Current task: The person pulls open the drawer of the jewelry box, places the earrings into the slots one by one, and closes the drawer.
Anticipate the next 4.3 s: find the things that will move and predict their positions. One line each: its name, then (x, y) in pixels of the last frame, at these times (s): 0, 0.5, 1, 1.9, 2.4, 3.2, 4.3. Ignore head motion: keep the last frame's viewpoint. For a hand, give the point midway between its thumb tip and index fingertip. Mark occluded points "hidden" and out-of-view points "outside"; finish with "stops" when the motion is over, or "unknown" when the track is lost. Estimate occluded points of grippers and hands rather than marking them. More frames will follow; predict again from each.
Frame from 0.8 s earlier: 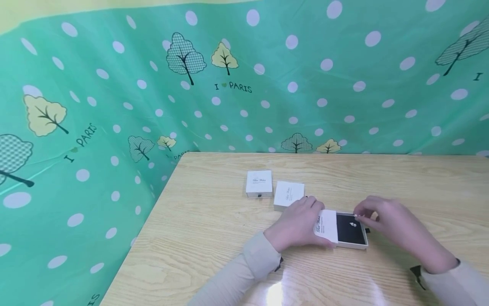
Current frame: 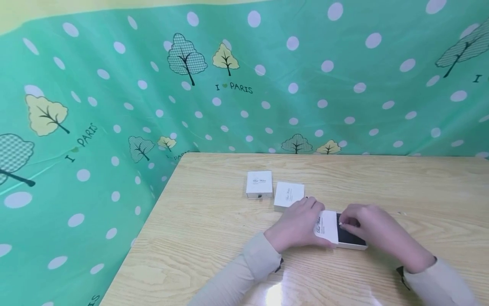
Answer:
right hand: (341, 227) (338, 229) (338, 229) (337, 230) (340, 228) (364, 228) (361, 226)

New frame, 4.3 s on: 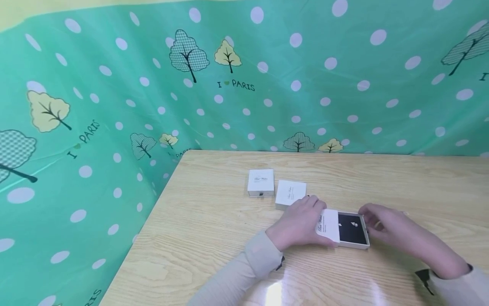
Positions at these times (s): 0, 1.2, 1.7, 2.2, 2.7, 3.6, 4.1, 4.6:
white jewelry box with drawer: (341, 229) (336, 229) (336, 228) (333, 228) (331, 226) (332, 227) (343, 225) (346, 223)
left hand: (329, 228) (330, 229) (330, 229) (329, 229) (330, 230) (332, 231) (342, 227) (340, 231)
right hand: (363, 225) (353, 224) (349, 223) (344, 221) (338, 220) (335, 221) (345, 219) (348, 220)

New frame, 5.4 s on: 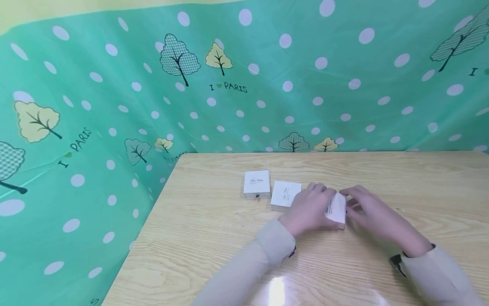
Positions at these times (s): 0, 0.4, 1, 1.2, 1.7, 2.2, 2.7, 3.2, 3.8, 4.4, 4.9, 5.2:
white jewelry box with drawer: (336, 209) (338, 202) (340, 199) (340, 198) (333, 199) stops
left hand: (339, 214) (341, 205) (343, 202) (342, 202) (322, 195) (296, 188) (277, 183) (259, 185) (253, 185) (253, 184) (252, 184) (249, 185)
right hand: (342, 202) (340, 194) (343, 191) (342, 190) (329, 186) (304, 185) (279, 184) (265, 185) (259, 187) stops

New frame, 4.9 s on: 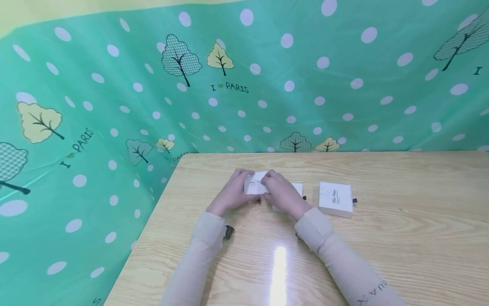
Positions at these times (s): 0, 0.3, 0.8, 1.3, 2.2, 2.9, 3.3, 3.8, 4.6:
white jewelry box with drawer: (257, 184) (254, 184) (255, 187) (264, 197) (286, 218) (292, 228) (297, 227) stops
left hand: (254, 184) (251, 185) (253, 190) (263, 195) (282, 216) (288, 226) (293, 226) stops
right hand: (259, 190) (258, 190) (261, 192) (270, 201) (287, 223) (294, 231) (295, 229) (296, 225) (317, 234)

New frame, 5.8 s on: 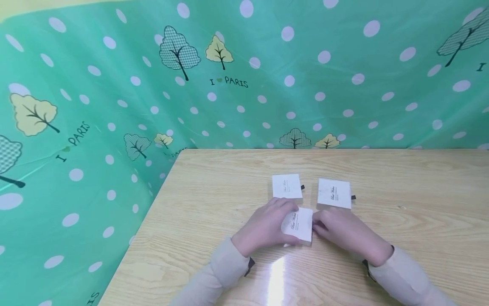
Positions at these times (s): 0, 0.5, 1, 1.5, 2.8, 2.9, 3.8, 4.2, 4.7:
white jewelry box with drawer: (297, 225) (298, 224) (299, 224) (300, 224) (307, 224) stops
right hand: (311, 231) (313, 230) (318, 228) (322, 227) (333, 227) (334, 227) (336, 225) (342, 220) (362, 217)

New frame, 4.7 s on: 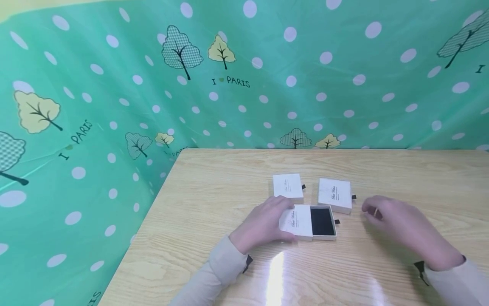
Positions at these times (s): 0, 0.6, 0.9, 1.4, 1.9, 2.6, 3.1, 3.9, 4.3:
small silver earring: (402, 207) (402, 207) (402, 207) (402, 207) (399, 207) (396, 208) (395, 207) (390, 204) (384, 199)
right hand: (363, 216) (388, 213) (397, 209) (405, 209) (402, 211) (401, 212) (399, 211) (392, 207) (387, 205)

